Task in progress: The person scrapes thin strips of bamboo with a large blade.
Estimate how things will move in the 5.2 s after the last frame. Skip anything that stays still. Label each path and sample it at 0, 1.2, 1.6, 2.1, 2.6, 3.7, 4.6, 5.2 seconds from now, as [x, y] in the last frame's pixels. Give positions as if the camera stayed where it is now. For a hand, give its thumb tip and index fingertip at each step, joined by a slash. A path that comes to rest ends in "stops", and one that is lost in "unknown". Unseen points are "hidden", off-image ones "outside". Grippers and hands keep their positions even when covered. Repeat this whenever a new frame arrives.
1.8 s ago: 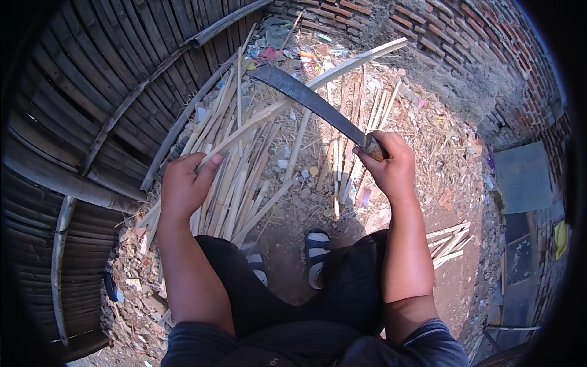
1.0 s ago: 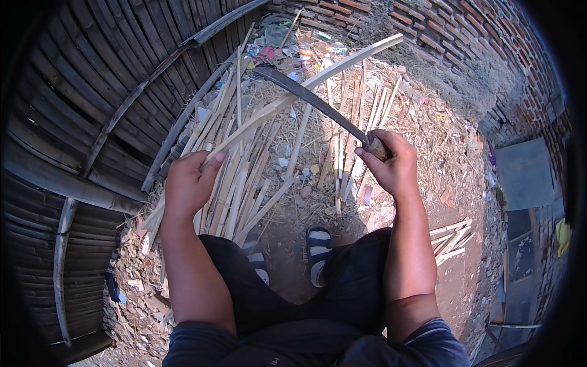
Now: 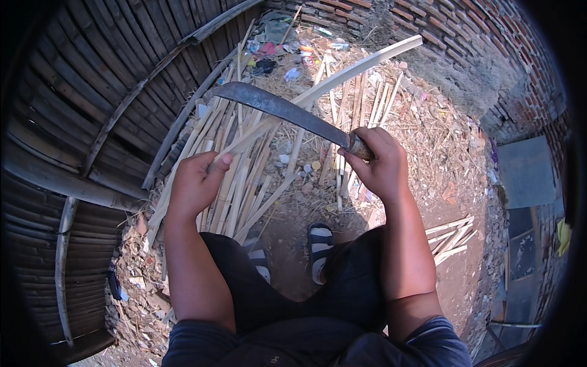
machete with wooden handle: [293, 114] [319, 100] [332, 89] [358, 76] [380, 75] [337, 94] [305, 121] [296, 124]
long pale bamboo strip: [280, 115] [277, 112] [276, 113] [278, 118] [264, 127] [258, 118] stops
left hand: [230, 157]/[221, 169] [225, 155]/[218, 172] [225, 157]/[216, 173] [221, 159]/[207, 174] [210, 166]/[195, 182] [209, 166]/[196, 177] [207, 166]/[197, 168] [206, 166]/[195, 170]
right hand: [345, 153]/[356, 134] [354, 146]/[367, 129] [360, 141]/[373, 123] [377, 133]/[390, 119] [385, 126]/[399, 121] [368, 140]/[381, 124] [350, 156]/[357, 135] [344, 157]/[352, 135]

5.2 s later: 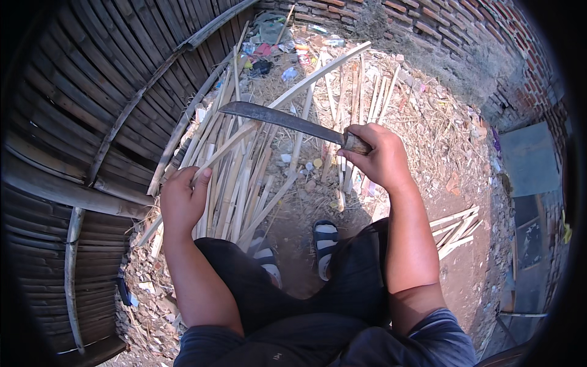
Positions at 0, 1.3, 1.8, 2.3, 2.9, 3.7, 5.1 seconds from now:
machete with wooden handle: [295, 123] [260, 139] [274, 119] [279, 116] [287, 120] [349, 77] [256, 166]
long pale bamboo strip: [256, 122] [282, 127] [282, 121] [284, 128] [285, 132] [285, 124] [285, 120]
left hand: [209, 169]/[199, 174] [256, 179]/[240, 174] [257, 182]/[238, 178] [258, 183]/[238, 181] [259, 185]/[241, 182] [251, 184]/[231, 185] [255, 180]/[240, 174]
right hand: [345, 153]/[351, 131] [321, 163]/[327, 144] [332, 153]/[339, 139] [335, 151]/[341, 138] [342, 150]/[346, 141] [364, 131]/[373, 130] [325, 171]/[324, 157]

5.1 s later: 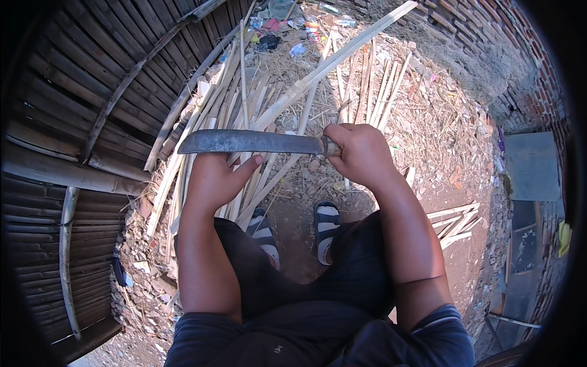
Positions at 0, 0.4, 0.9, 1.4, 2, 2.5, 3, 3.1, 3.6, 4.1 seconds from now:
machete with wooden handle: [260, 141] [295, 89] [331, 62] [316, 72] [328, 62] [325, 69] [300, 88] [356, 50] [297, 100] [284, 117]
long pale bamboo strip: [293, 94] [291, 99] [289, 90] [286, 88] [284, 84] [284, 83] [286, 94] stops
left hand: [259, 157]/[242, 150] [261, 166]/[244, 160] [255, 163]/[240, 159] [253, 158]/[236, 157] [251, 152]/[231, 155] [247, 151]/[226, 154] [248, 160]/[228, 164] [245, 162]/[228, 165] [245, 163]/[229, 166] [247, 158]/[232, 158]
right hand: [333, 151]/[333, 135] [351, 134]/[356, 120] [365, 120]/[373, 111] [363, 124]/[371, 115] [370, 119]/[377, 114] [371, 120]/[378, 114] [366, 130]/[370, 115] [380, 111]/[388, 110] [364, 131]/[366, 116] [356, 142]/[355, 125]

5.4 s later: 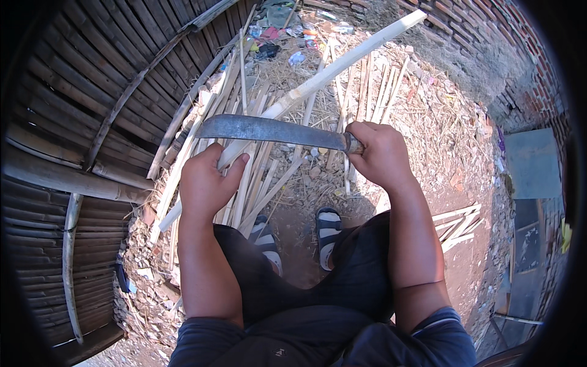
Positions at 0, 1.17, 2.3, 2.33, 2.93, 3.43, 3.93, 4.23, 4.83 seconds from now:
machete with wooden handle: [279, 131] [269, 137] [297, 102] [289, 113] [317, 84] [353, 59] [265, 142] [315, 77] [349, 59]
left hand: [245, 156]/[226, 164] [251, 158]/[232, 159] [252, 162]/[235, 168] [252, 163]/[236, 168] [253, 171]/[238, 173] [253, 173]/[237, 178] [253, 170]/[241, 165] [252, 169]/[239, 170] [253, 176]/[228, 184]
right hand: [352, 149]/[352, 134] [344, 151]/[346, 138] [359, 136]/[362, 124] [355, 140]/[358, 128] [368, 131]/[374, 120] [380, 120]/[387, 113] [342, 151]/[344, 137] [368, 131]/[373, 116] [379, 119]/[386, 113]

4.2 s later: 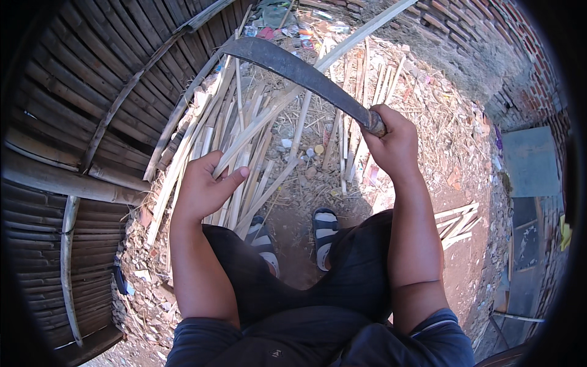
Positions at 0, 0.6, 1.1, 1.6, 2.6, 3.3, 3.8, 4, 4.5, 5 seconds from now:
machete with wooden handle: [308, 77] [342, 59] [320, 72] [282, 109] [350, 61] [344, 64] [334, 66] [291, 102] [304, 88] [303, 85]
long pale bamboo strip: [283, 101] [286, 104] [286, 105] [283, 103] [274, 100] [271, 98] [271, 96] [267, 96] [265, 97] [261, 95]
left hand: [246, 171]/[232, 171] [246, 178]/[222, 186] [246, 181]/[222, 188] [245, 178]/[222, 186] [243, 178]/[217, 187] [242, 176]/[219, 183] [242, 173]/[222, 181] [241, 171]/[223, 177] [239, 165]/[224, 171] [234, 155]/[215, 164]
right hand: [362, 131]/[367, 116] [373, 119]/[380, 112] [368, 126]/[373, 116] [347, 143]/[353, 128] [375, 113]/[366, 110] [372, 119]/[364, 112] [370, 120]/[362, 120] [349, 141]/[345, 132] [357, 135]/[351, 125] [357, 136]/[352, 122]

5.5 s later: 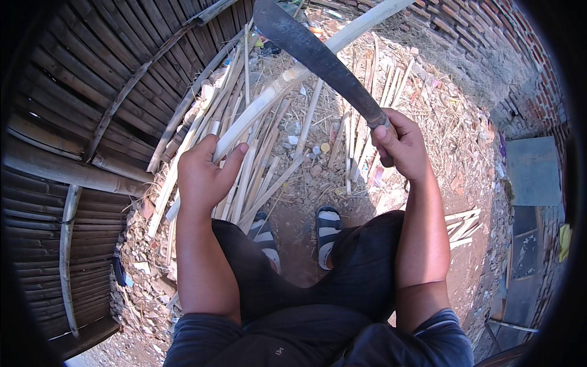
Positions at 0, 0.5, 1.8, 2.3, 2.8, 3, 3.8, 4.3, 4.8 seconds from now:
machete with wooden handle: [333, 72] [319, 72] [287, 105] [285, 111] [285, 111] [280, 117] [330, 68] [298, 94] [287, 102]
long pale bamboo strip: [277, 89] [277, 86] [283, 89] [294, 97] [296, 96] [295, 96] [293, 84] [288, 88] [288, 90]
left hand: [243, 147]/[223, 154] [241, 148]/[221, 155] [244, 152]/[224, 157] [251, 161]/[231, 167] [253, 162]/[237, 163] [252, 161]/[235, 162] [248, 150]/[226, 159] stops
right hand: [373, 130]/[367, 117] [362, 136]/[372, 112] [357, 140]/[365, 122] [362, 136]/[369, 120] [355, 139]/[363, 126] [351, 140]/[359, 128] [373, 127]/[383, 118] [363, 133]/[372, 123] [360, 135]/[367, 124]

